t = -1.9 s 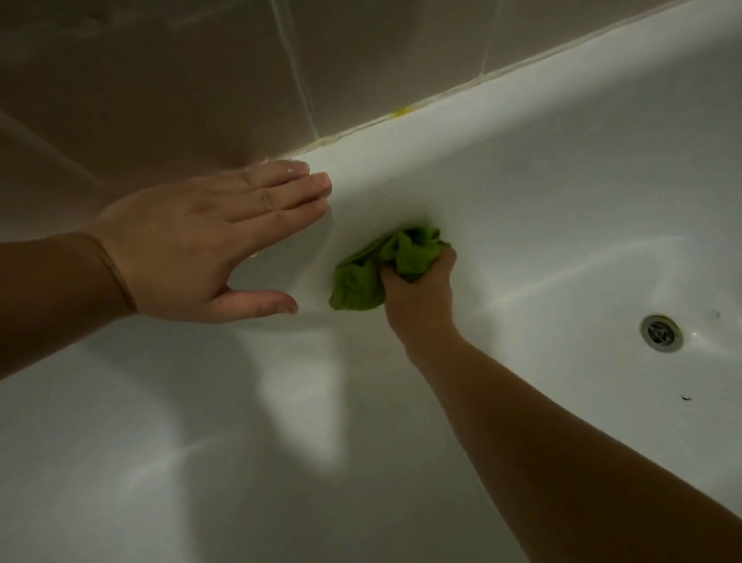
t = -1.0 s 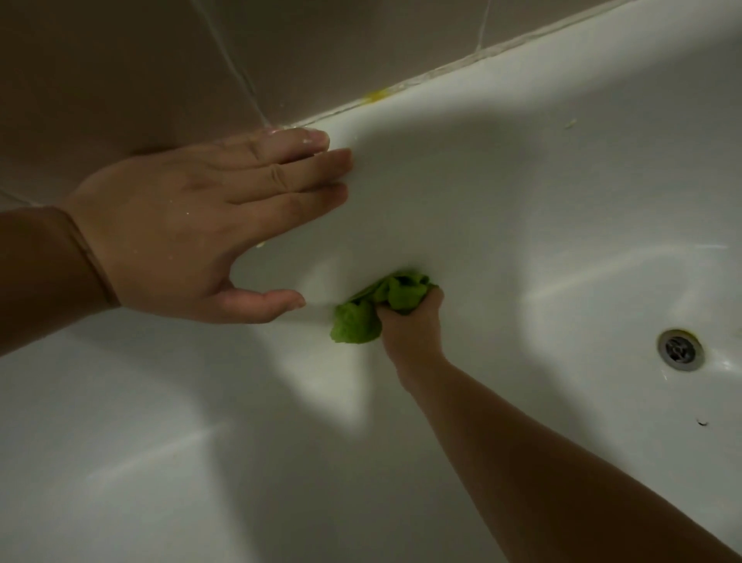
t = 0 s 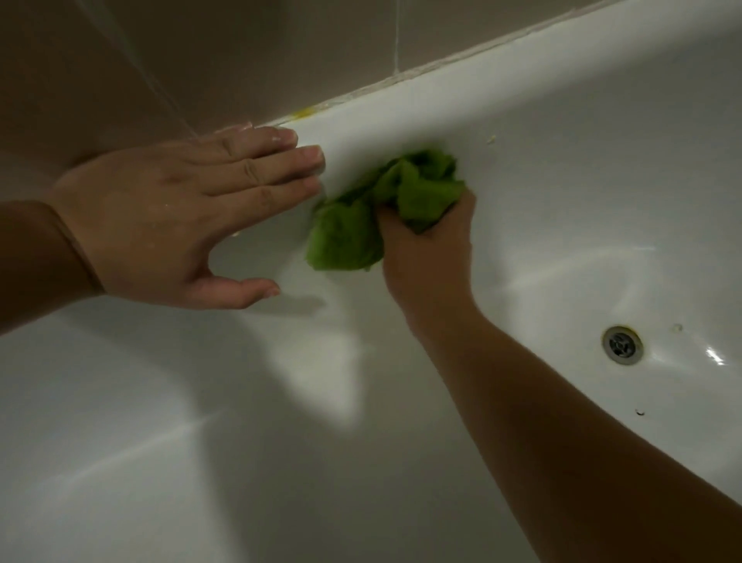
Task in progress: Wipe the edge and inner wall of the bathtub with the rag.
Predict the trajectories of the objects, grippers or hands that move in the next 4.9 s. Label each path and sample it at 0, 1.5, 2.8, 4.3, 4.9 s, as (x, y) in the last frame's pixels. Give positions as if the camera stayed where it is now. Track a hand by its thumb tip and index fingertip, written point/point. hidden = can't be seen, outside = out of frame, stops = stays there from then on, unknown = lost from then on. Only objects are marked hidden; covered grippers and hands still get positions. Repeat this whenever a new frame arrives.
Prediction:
green rag: (383, 207) (458, 214) (459, 261) (572, 168) (489, 257)
left hand: (279, 272)/(306, 162) (326, 251)/(351, 141) (355, 240)/(382, 132) (468, 187)/(499, 80) (478, 164)/(506, 74)
right hand: (385, 208)/(427, 188) (453, 221)/(485, 196) (458, 267)/(476, 254) (567, 172)/(593, 160) (485, 255)/(512, 237)

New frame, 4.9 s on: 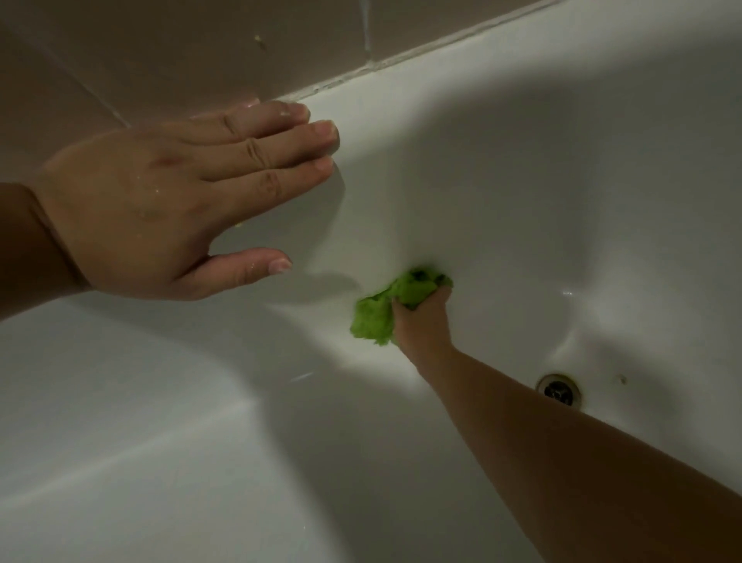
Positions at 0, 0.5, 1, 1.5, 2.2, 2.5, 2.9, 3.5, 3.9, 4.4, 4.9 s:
green rag: (398, 302) (417, 293) (445, 197) (448, 208) (518, 201) (441, 263) (464, 284) (500, 183) (546, 162) (699, 86) (652, 108)
right hand: (394, 299)/(422, 281) (419, 293)/(437, 273) (449, 205)/(479, 175) (449, 211)/(485, 176) (519, 203)/(546, 186) (445, 263)/(466, 243) (469, 279)/(485, 269) (516, 169)/(528, 171) (557, 157)/(590, 143) (710, 95)/outside (619, 117)/(679, 89)

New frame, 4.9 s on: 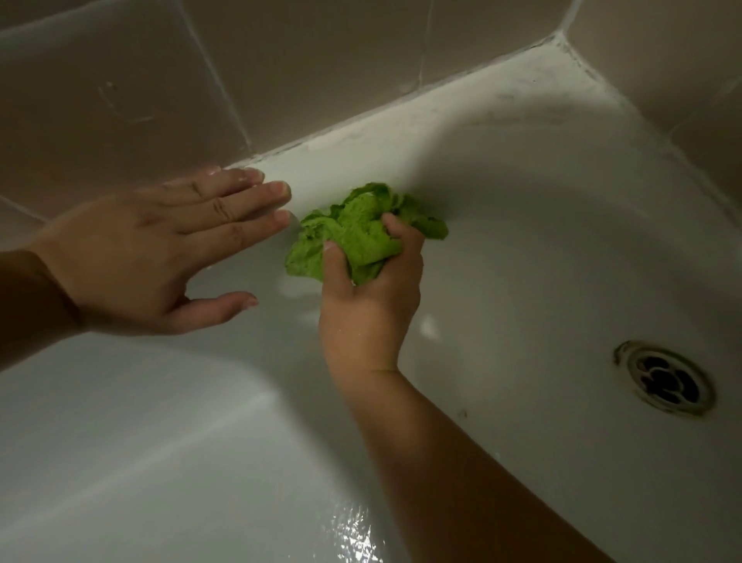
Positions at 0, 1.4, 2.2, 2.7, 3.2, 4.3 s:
green rag: (359, 232) (400, 298) (396, 315) (440, 233) (481, 404) (464, 414)
left hand: (253, 286)/(279, 196) (269, 278)/(288, 193) (266, 273)/(288, 191) (271, 271)/(294, 189) (344, 407)/(334, 302) (480, 383)/(392, 336)
right hand: (332, 242)/(380, 216) (386, 303)/(413, 294) (387, 302)/(416, 309) (428, 228)/(470, 221) (468, 434)/(478, 361) (678, 212)/(660, 209)

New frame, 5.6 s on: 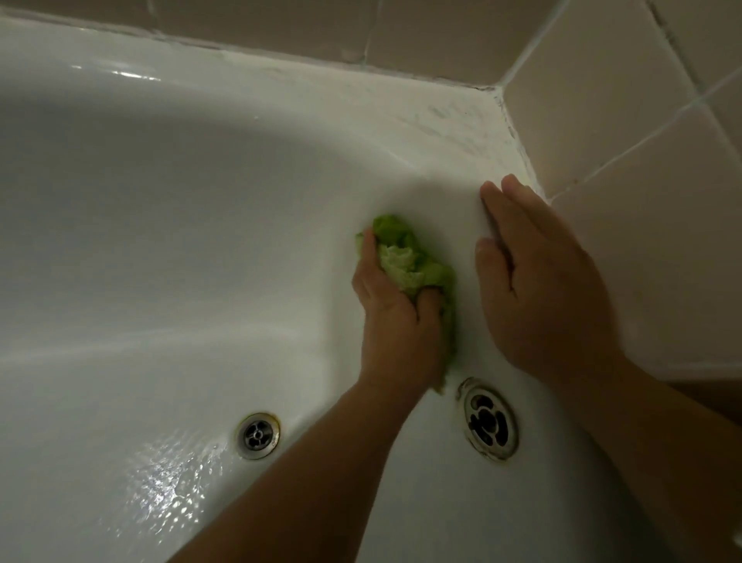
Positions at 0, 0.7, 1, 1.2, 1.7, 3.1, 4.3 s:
green rag: (413, 276) (367, 371) (298, 331) (369, 339) (436, 310) (445, 287) (362, 361)
left hand: (426, 287)/(367, 233) (370, 355)/(337, 330) (315, 342)/(292, 301) (371, 324)/(350, 306) (437, 309)/(400, 258) (470, 336)/(475, 290) (363, 393)/(354, 344)
right hand: (493, 236)/(497, 185) (487, 235)/(495, 181) (488, 234)/(495, 179) (489, 233)/(497, 179) (495, 219)/(492, 178) (531, 327)/(532, 264) (521, 395)/(542, 299)

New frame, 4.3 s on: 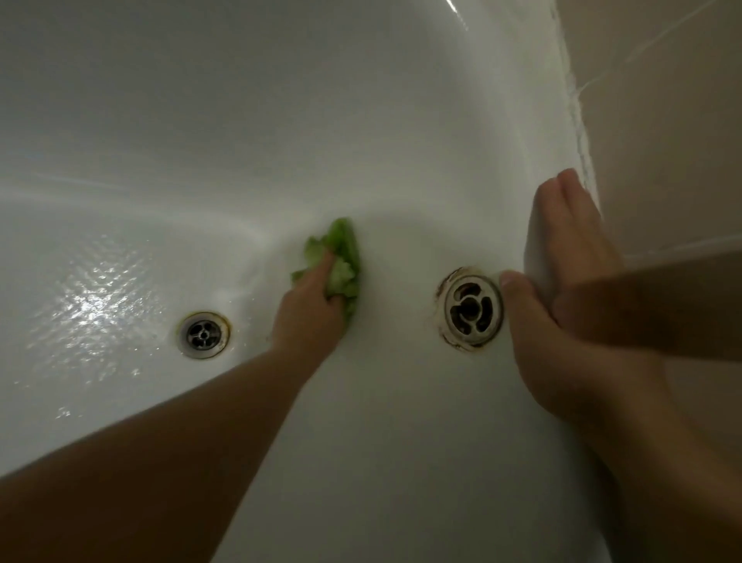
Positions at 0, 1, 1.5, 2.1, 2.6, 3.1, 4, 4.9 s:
green rag: (334, 267) (378, 322) (404, 314) (513, 414) (504, 433) (371, 404) (495, 562) (407, 486)
left hand: (330, 299)/(328, 248) (384, 339)/(369, 292) (420, 333)/(399, 280) (526, 438)/(511, 355) (507, 474)/(512, 391) (376, 416)/(374, 363) (517, 521)/(521, 502) (431, 493)/(405, 423)
right hand: (516, 272)/(558, 175) (508, 272)/(557, 181) (546, 406)/(581, 318) (599, 436)/(600, 360) (572, 444)/(590, 359) (556, 436)/(589, 349) outside/(610, 485) (603, 528)/(605, 440)

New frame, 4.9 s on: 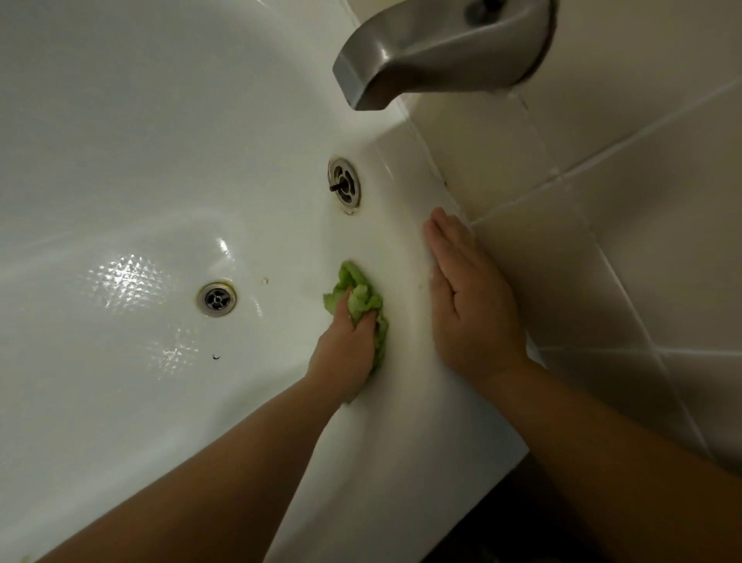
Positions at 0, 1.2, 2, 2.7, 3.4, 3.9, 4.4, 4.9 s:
green rag: (361, 310) (355, 333) (345, 313) (311, 378) (357, 399) (270, 403) (250, 410) (321, 471)
left hand: (371, 305)/(349, 278) (361, 301)/(366, 300) (353, 322)/(339, 291) (314, 389)/(308, 362) (354, 423)/(358, 376) (275, 416)/(272, 390) (258, 428)/(252, 399) (307, 506)/(325, 455)
right hand: (440, 265)/(434, 220) (455, 271)/(449, 234) (419, 275)/(429, 214) (426, 274)/(428, 220) (416, 388)/(423, 320) (410, 386)/(418, 317) (405, 377)/(416, 309) (393, 413)/(391, 351)

